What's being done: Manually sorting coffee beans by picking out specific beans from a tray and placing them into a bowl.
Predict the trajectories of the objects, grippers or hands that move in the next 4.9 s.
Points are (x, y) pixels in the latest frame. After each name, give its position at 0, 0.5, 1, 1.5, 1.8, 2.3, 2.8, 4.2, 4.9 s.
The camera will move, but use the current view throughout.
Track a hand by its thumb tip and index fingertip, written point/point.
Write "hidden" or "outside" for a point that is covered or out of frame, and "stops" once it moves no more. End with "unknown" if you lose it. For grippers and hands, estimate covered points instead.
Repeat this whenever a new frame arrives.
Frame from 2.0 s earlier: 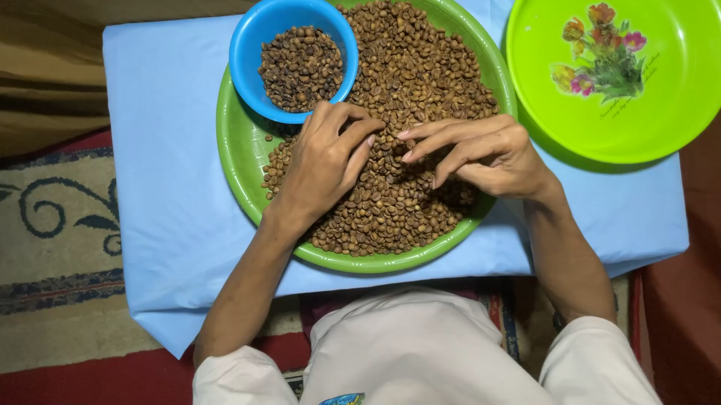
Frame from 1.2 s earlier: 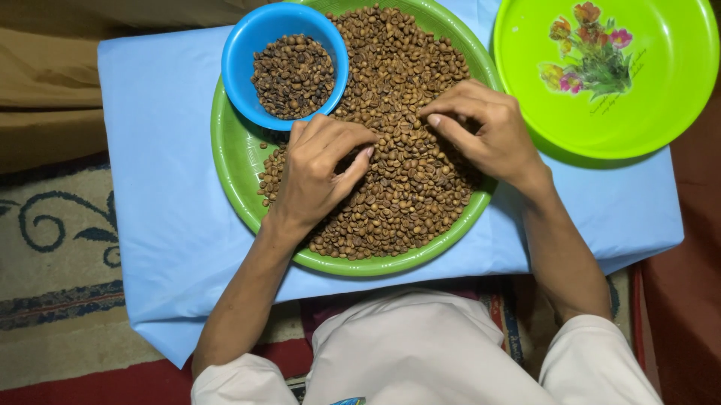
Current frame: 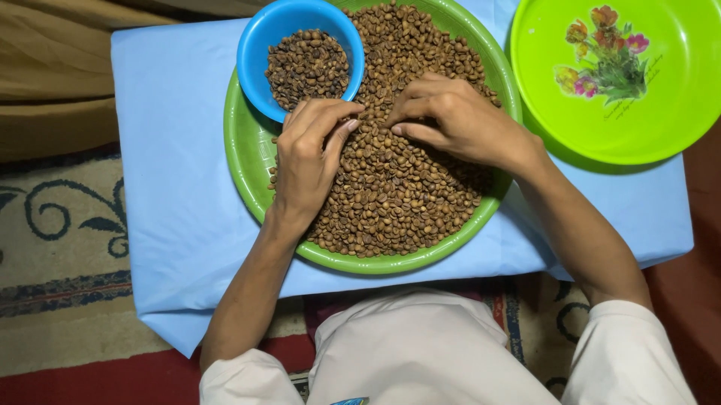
light brown coffee bean: hidden hidden hidden hidden hidden (426, 124) (359, 83) hidden hidden
left hand: (355, 126)/(360, 107) (363, 134)/(373, 117) (368, 149)/(383, 137) (370, 137)/(384, 132) (372, 137)/(386, 131) (377, 141)/(381, 132) (300, 97)/(296, 79) (363, 171)/(370, 156) (368, 170)/(367, 162)
right hand: (402, 134)/(398, 124) (437, 126)/(432, 117) (447, 119)/(442, 112) (398, 166)/(391, 156) (397, 165)/(388, 156) (429, 134)/(429, 119) (362, 87)/(365, 77) (398, 166)/(389, 152) (402, 160)/(405, 154)

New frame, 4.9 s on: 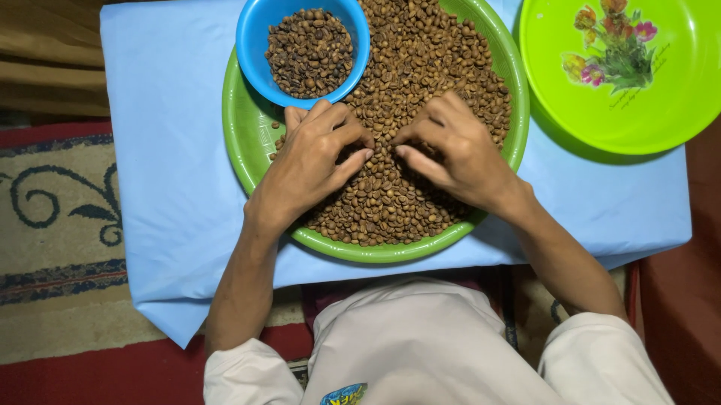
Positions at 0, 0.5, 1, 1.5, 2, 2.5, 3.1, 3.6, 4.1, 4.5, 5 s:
single coffee bean: hidden hidden hidden hidden hidden hidden (350, 135) (274, 78) hidden hidden hidden
left hand: (367, 155)/(367, 146) (363, 166)/(366, 139) (373, 166)/(370, 145) (362, 150)/(371, 134) (351, 144)/(361, 133) (372, 161)/(373, 144) (358, 145)/(360, 129) (292, 82)/(279, 60) (348, 111)/(352, 96) (395, 90)/(402, 79) outside
right hand: (403, 145)/(406, 138) (425, 145)/(431, 134) (418, 150)/(417, 137) (429, 135)/(426, 123) (429, 136)/(426, 124) (428, 138)/(425, 126) (421, 138)/(417, 126) (331, 59)/(306, 42) (473, 96)/(474, 78) (486, 66)/(483, 49) (406, 15)/(408, 2)

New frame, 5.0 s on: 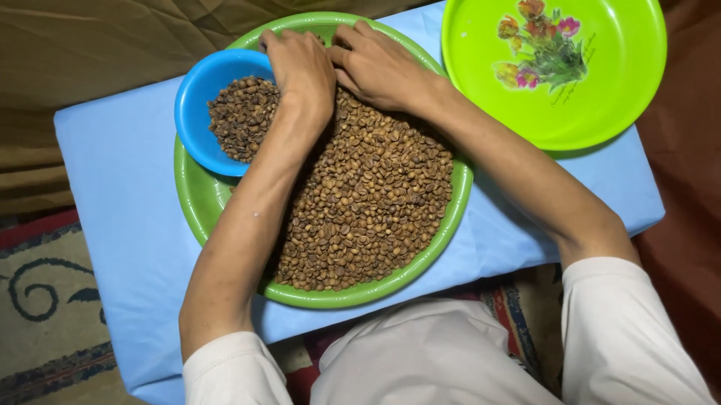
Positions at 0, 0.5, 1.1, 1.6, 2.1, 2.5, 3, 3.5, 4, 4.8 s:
pile of brown coffee beans: (360, 180) (358, 174) (353, 186) (344, 189) stops
left hand: (315, 57)/(291, 64) (345, 89)/(340, 74) (318, 186)/(344, 158) (316, 196)/(295, 128) (308, 179)/(321, 162) (322, 176)/(329, 174) (317, 178)/(320, 175) (293, 183)/(300, 181) (299, 186)/(305, 179) (302, 189)/(307, 180)
right hand: (334, 71)/(335, 59) (371, 107)/(366, 89) (384, 128)/(362, 118) (385, 162)/(358, 158) (389, 156)/(371, 158) (384, 148)/(374, 146) (371, 177)/(363, 169) (351, 194)/(343, 176) (346, 194)/(335, 174) (352, 179)/(345, 157)

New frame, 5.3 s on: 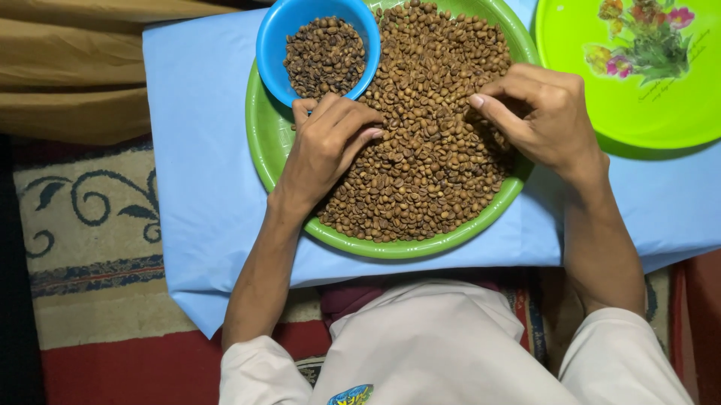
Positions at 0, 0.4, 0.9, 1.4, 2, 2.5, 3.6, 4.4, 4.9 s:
left hand: (383, 135)/(383, 121) (381, 128)/(384, 122) (380, 131)/(383, 121) (381, 133)/(386, 123) (386, 147)/(390, 138) (385, 148)/(391, 140) (386, 143)/(402, 127) (447, 100)/(433, 51) (445, 96)/(433, 50)
right hand: (476, 98)/(481, 96) (446, 124)/(445, 121) (433, 134)/(435, 123) (409, 163)/(408, 141) (427, 136)/(425, 128) (425, 141)/(423, 138) (472, 88)/(475, 89) (428, 9)/(421, 5) (399, 26)/(396, 29)

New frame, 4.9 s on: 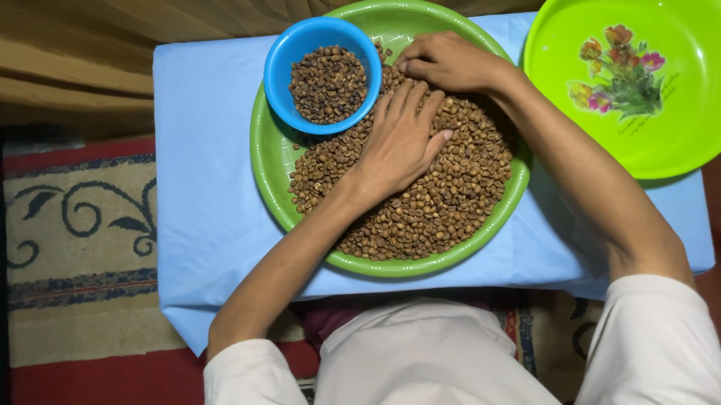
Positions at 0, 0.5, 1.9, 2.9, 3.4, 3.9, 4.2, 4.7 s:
pile of brown coffee beans: (415, 163) (410, 169) (407, 162) (407, 159) (412, 154) (406, 154) stops
left hand: (448, 132)/(436, 90) (379, 181)/(389, 159) (352, 178)/(328, 149) (399, 226)/(383, 159) (413, 223)/(394, 161) (436, 223)/(420, 164) (432, 223)/(407, 178) (432, 228)/(403, 161)
right hand: (404, 67)/(400, 69) (411, 106)/(399, 99) (367, 163)/(348, 148) (416, 142)/(423, 98) (436, 78)/(432, 55) (408, 101)/(402, 105) (408, 131)/(397, 131) (366, 66)/(383, 78)

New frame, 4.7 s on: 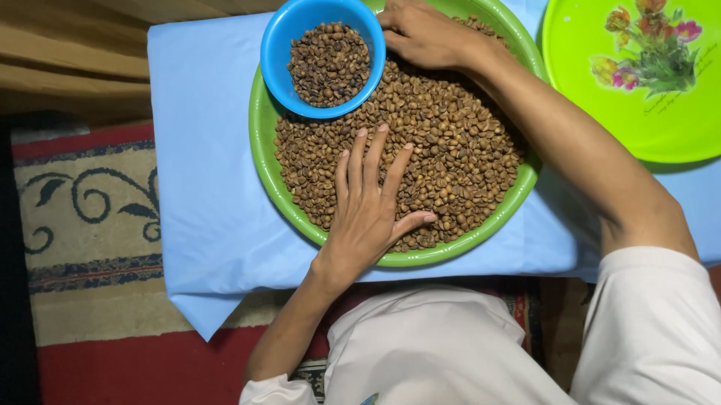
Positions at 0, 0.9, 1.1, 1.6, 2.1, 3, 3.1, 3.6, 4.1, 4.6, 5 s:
left hand: (438, 216)/(408, 144) (449, 210)/(425, 133) (443, 179)/(424, 121) (393, 175)/(396, 127) (382, 187)/(342, 137) (399, 262)/(370, 164) (393, 246)/(371, 147) (359, 214)/(376, 153) (414, 234)/(413, 136) (411, 242)/(417, 162) (447, 229)/(447, 140)
right hand: (369, 38)/(387, 51) (474, 48)/(463, 30) (451, 85)/(447, 63) (469, 109)/(447, 89) (456, 105)/(450, 76) (412, 72)/(407, 64) (412, 87)/(408, 77) (437, 127)/(414, 108) (456, 122)/(454, 81) (496, 91)/(486, 58) (461, 121)/(461, 83)

